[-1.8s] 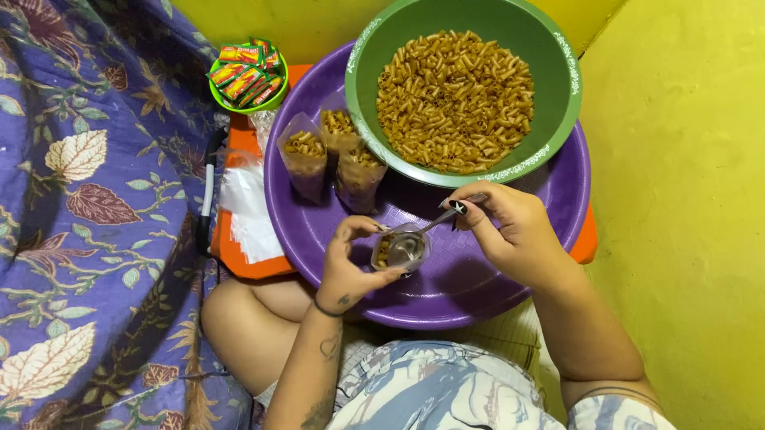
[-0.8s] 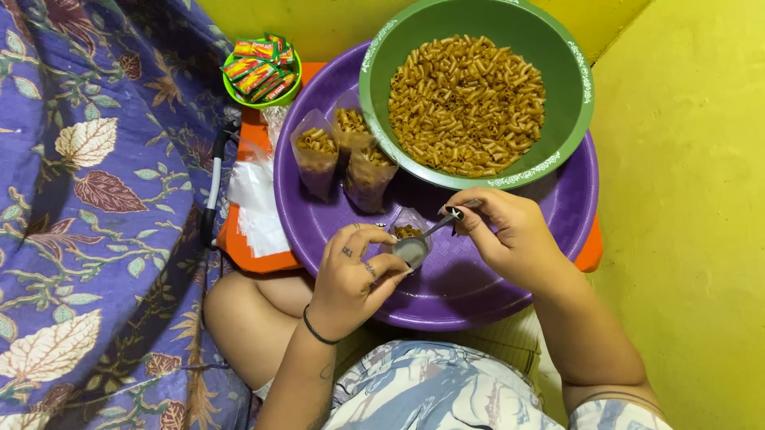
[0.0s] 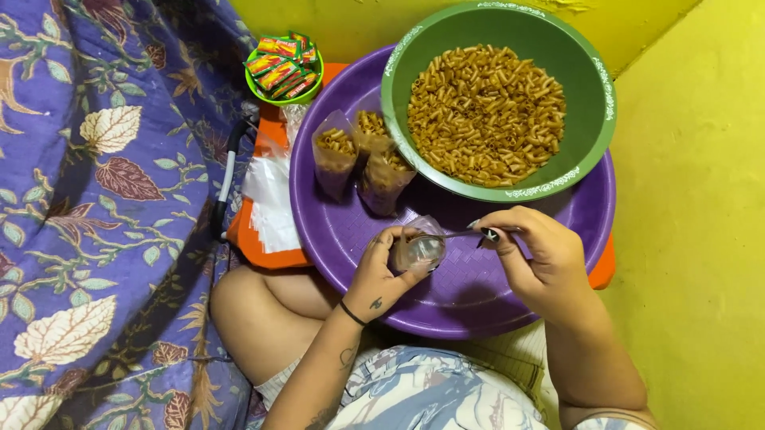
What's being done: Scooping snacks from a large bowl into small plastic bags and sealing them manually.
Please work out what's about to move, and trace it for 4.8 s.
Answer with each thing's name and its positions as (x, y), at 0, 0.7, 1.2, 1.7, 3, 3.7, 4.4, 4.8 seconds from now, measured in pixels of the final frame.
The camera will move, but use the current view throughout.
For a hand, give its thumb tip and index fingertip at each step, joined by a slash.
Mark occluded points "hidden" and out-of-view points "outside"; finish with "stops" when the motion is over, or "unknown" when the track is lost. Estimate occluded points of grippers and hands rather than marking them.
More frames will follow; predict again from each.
metal spoon: (447, 236) (450, 237) (452, 230) (458, 228) (481, 130) (500, 186) (453, 256) (457, 258)
left hand: (430, 270)/(415, 233) (430, 272)/(415, 234) (433, 284)/(415, 236) (427, 287)/(416, 238) (428, 278)/(410, 231) stops
right hand: (489, 226)/(475, 228) (488, 229)/(475, 231) (490, 225)/(475, 225) (509, 226)/(493, 222) (516, 124)/(507, 118) (558, 168)/(545, 159) (484, 282)/(467, 266) (480, 287)/(462, 270)

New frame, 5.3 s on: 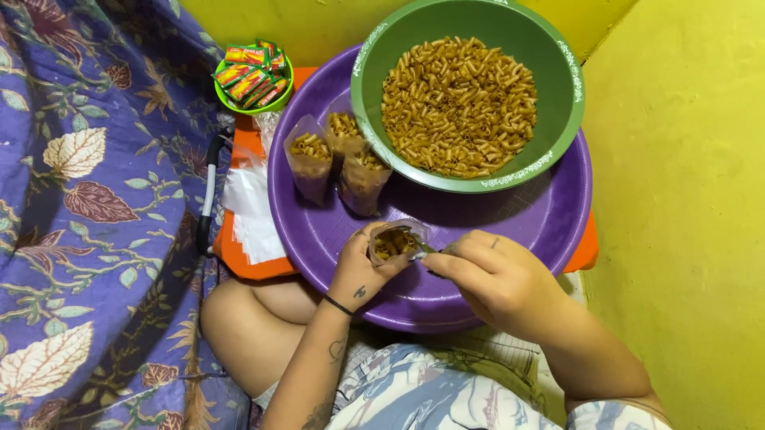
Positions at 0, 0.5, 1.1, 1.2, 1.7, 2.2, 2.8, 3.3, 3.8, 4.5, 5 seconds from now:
metal spoon: (427, 248) (460, 183) (524, 94) (515, 100) (554, 53) (510, 90) (490, 117) (469, 158) (437, 235) (462, 171) (501, 120)
left hand: (409, 260)/(393, 232) (413, 271)/(394, 232) (412, 275)/(395, 231) (413, 275)/(394, 233) (415, 276)/(392, 230) (415, 278)/(393, 231) (416, 277)/(394, 230) (415, 272)/(390, 229) (412, 267)/(396, 229) (416, 274)/(395, 231) (417, 276)/(392, 231)
right hand: (451, 257)/(425, 258) (522, 175)/(512, 166) (553, 88)/(550, 80) (546, 93)/(541, 85) (583, 62)/(578, 45) (534, 90)/(524, 80) (531, 95)/(520, 98) (522, 133)/(509, 126) (492, 255)/(467, 236) (534, 161)/(519, 156) (531, 112)/(526, 108)

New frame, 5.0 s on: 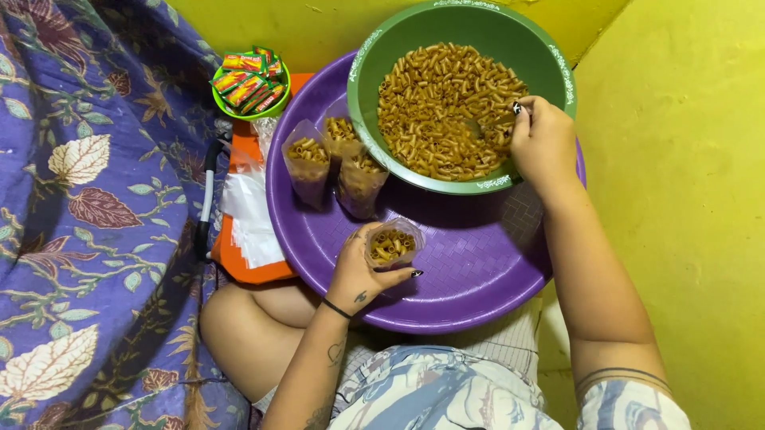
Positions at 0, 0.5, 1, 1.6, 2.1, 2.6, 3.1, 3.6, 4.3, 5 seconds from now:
metal spoon: (495, 121) (485, 122) (493, 125) (453, 195) (435, 242) (430, 243) (427, 243) (424, 245) (429, 243) (430, 242)
left hand: (414, 277)/(389, 232) (411, 272)/(385, 227) (412, 273)/(388, 229) (410, 269)/(390, 231) (408, 272)/(392, 231) (410, 271)/(392, 243) (401, 263)/(391, 232) (408, 267)/(397, 230) (406, 270)/(395, 234) (412, 269)/(394, 230)
right hand: (524, 112)/(520, 108) (528, 102)/(517, 102) (539, 103)/(529, 103) (500, 182)/(487, 169) (485, 270)/(461, 252) (474, 252)/(451, 257) (475, 254)/(452, 257) (471, 254)/(447, 260) (476, 252)/(455, 256) (477, 253)/(457, 258)

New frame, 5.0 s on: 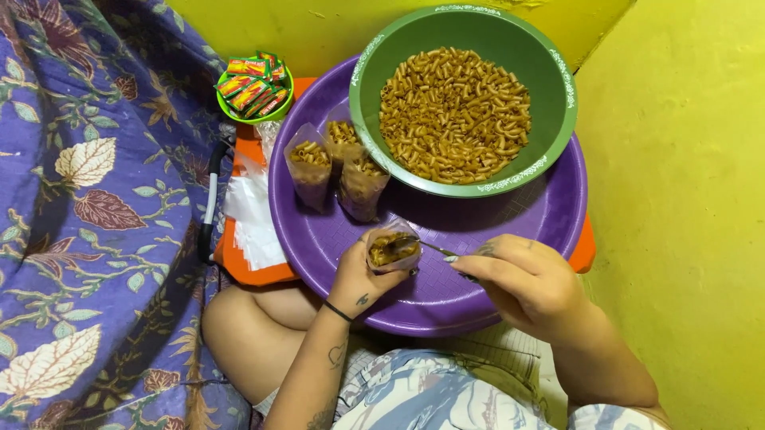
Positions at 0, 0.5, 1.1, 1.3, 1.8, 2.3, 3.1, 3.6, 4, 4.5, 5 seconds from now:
metal spoon: (430, 246) (435, 245) (439, 243) (433, 248) (436, 245) (436, 244) (481, 123) (485, 130) (499, 129) (468, 193) (454, 216)
right hand: (478, 258)/(457, 262) (483, 259)/(461, 264) (490, 256)/(466, 261) (477, 259)/(455, 264) (484, 256)/(461, 261) (490, 256)/(467, 256) (511, 111)/(503, 108) (531, 108)/(520, 109) (549, 107)/(538, 109) (525, 169)/(515, 163) (502, 214)/(487, 209)

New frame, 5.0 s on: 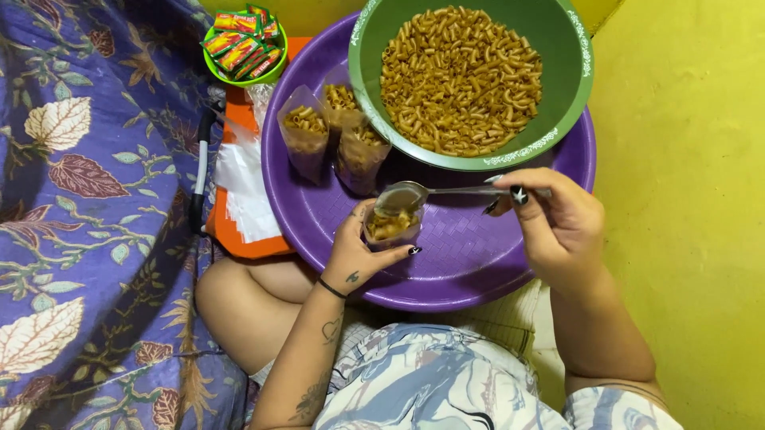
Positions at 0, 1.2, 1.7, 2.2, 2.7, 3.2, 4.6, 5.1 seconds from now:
metal spoon: (460, 191) (430, 235) (428, 242) (433, 237) (437, 233) (439, 223) (429, 214) (430, 217)
left hand: (414, 252)/(391, 205) (423, 259)/(407, 214) (381, 219)/(377, 213) (366, 213)/(367, 207) (377, 205)/(380, 197) (404, 259)/(345, 192) (410, 246)/(375, 188) (406, 243)/(375, 190)
right hand: (512, 189)/(496, 184) (455, 252)/(441, 249) (455, 265)/(451, 254) (457, 256)/(454, 247) (465, 257)/(463, 246) (475, 242)/(464, 238) (456, 225)/(446, 221) (458, 231)/(445, 229)

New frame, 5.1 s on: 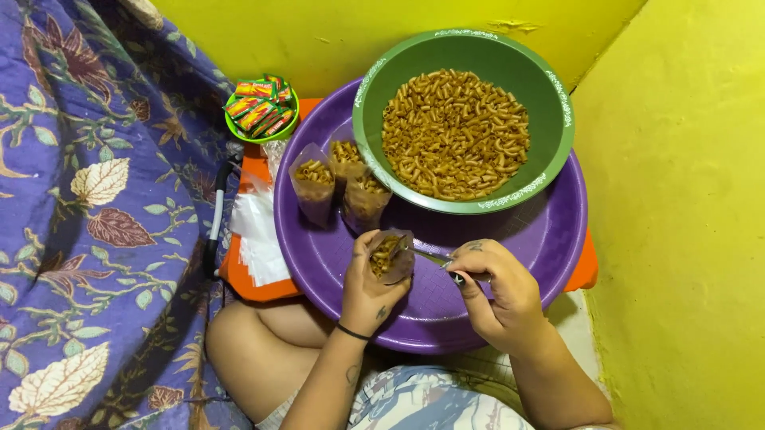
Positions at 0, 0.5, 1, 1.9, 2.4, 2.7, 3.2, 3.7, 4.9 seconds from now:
metal spoon: (430, 257) (433, 249) (434, 247) (474, 168) (474, 176) (492, 180) (462, 228) (417, 265) (419, 268)
left hand: (410, 281)/(380, 232) (409, 283)/(390, 240) (409, 274)/(392, 243) (420, 287)/(394, 246) (422, 290)/(387, 241) (421, 289)/(386, 241) (419, 287)/(391, 243) (414, 289)/(398, 248) (407, 291)/(389, 240)
right hand: (456, 269)/(444, 267) (462, 260)/(452, 258) (467, 258)/(456, 257) (498, 155)/(496, 149) (513, 162)/(502, 161) (538, 165)/(527, 166) (510, 216)/(506, 209) (443, 288)/(425, 268) (429, 270)/(429, 279)

